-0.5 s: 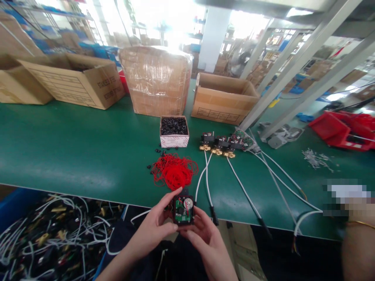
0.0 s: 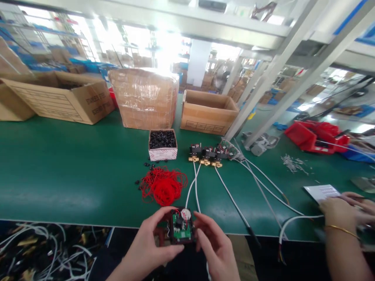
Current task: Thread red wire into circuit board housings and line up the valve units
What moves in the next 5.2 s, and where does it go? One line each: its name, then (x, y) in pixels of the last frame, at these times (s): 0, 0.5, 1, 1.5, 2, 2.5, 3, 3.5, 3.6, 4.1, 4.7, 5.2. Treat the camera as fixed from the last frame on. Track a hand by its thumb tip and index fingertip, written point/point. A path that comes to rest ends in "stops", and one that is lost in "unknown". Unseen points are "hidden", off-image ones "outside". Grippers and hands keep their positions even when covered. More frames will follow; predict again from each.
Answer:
black valve unit with brass fitting and cable: (180, 226) (197, 221) (212, 188) (235, 146) (241, 155) (233, 160) (227, 158) (227, 159) (225, 159) (224, 155) stops
black valve unit with brass fitting and cable: (195, 152) (195, 152) (195, 152) (195, 152) (195, 152) (195, 152) (195, 152) (196, 152) (196, 152) (195, 153) (190, 153) (186, 153)
left hand: (179, 243)/(179, 211) (183, 236)/(192, 209) (187, 222)/(191, 210) (170, 200)/(171, 171) (152, 190)/(154, 182) unknown
right hand: (195, 229)/(192, 214) (196, 233)/(197, 225) (212, 190)/(211, 188) (238, 141)/(236, 143) (236, 153)/(243, 155) (227, 160)/(235, 161) (219, 160)/(226, 161) (224, 159)/(226, 156) (220, 162)/(225, 156) (229, 150)/(228, 151) (222, 157)/(227, 151) (221, 157)/(223, 154)

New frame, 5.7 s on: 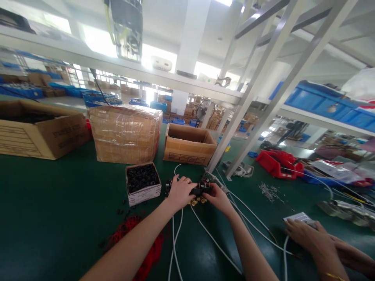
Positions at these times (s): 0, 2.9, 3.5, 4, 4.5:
left hand: (195, 195)/(197, 187) outside outside unknown

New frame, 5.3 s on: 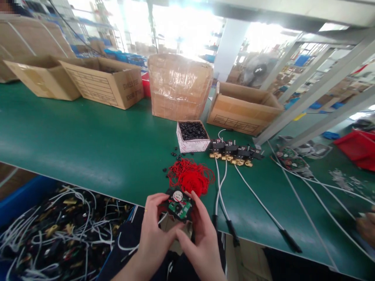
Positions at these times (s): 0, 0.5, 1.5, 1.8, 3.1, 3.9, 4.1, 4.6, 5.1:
black valve unit with brass fitting and cable: (180, 205) (177, 207) (188, 208) (187, 208) (198, 210) (199, 210) (198, 209) (196, 214) (189, 206)
left hand: (180, 215)/(169, 199) (181, 230)/(184, 189) (190, 229)/(190, 194) (192, 230)/(190, 195) (203, 223)/(202, 195) (203, 222)/(203, 194) (200, 222)/(202, 193) (196, 227)/(200, 197) (193, 227)/(192, 193)
right hand: (181, 222)/(191, 194) (189, 216)/(180, 190) (195, 155)/(191, 154) (182, 155)/(183, 156) (213, 213)/(206, 216) (213, 212)/(209, 215) (215, 217)/(204, 213) (210, 208)/(206, 220) (189, 162)/(187, 162)

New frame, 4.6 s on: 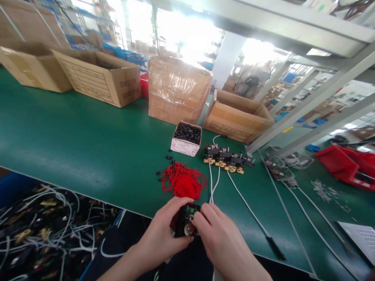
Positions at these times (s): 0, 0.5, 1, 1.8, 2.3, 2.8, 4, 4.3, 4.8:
black valve unit with brass fitting and cable: (188, 221) (181, 213) (181, 216) (182, 215) (183, 216) (181, 224) stops
thin red wire loop: hidden (179, 167) (182, 165) (200, 158) (203, 196) (182, 212) (175, 207) (182, 209) (184, 226)
left hand: (187, 235)/(193, 203) (185, 235)/(185, 199) (190, 235)/(185, 202) (190, 229)/(186, 204) (190, 226)/(187, 202) (174, 201)/(189, 200) (170, 197)/(187, 198) stops
right hand: (202, 216)/(197, 228) (183, 166)/(182, 167) (185, 162)/(183, 164) (202, 149)/(204, 153) (211, 195)/(213, 203) (184, 213)/(185, 222) (179, 208)/(175, 212) (187, 210)/(186, 218) (188, 231)/(186, 246)

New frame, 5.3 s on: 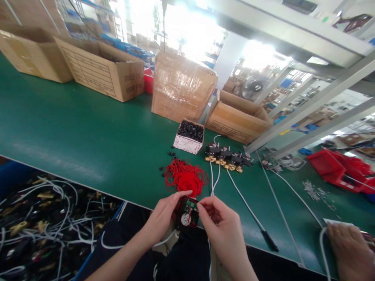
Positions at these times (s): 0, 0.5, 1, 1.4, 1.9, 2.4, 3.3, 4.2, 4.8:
thin red wire loop: (193, 201) (193, 198) (186, 198) (187, 196) (187, 197) (187, 199) (194, 201) stops
left hand: (180, 192)/(193, 194) (185, 197)/(194, 194) (185, 196)/(193, 197) (185, 196)/(193, 197) (185, 196)/(193, 198) (187, 198)/(195, 198) (186, 199)/(192, 195) (185, 223)/(188, 189) (186, 231)/(189, 190)
right hand: (199, 205)/(195, 211) (201, 200)/(198, 202) (191, 197)/(188, 200) (191, 194)/(189, 200) (192, 196)/(191, 202) (190, 199)/(191, 203) (200, 210)/(196, 204) (194, 228)/(196, 204) (197, 228)/(196, 201)

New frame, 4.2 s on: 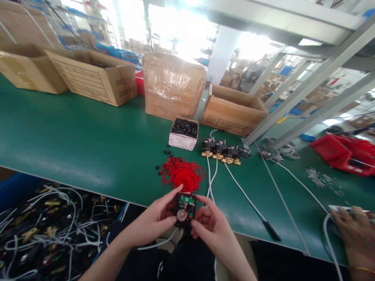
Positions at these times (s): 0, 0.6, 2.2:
black valve unit with brass fitting and cable: (185, 209) (187, 207) (234, 204)
left hand: (180, 218)/(183, 186) (181, 226)/(184, 186) (229, 206)/(226, 190)
right hand: (189, 222)/(192, 199) (192, 222)/(192, 196) (255, 229)/(233, 213)

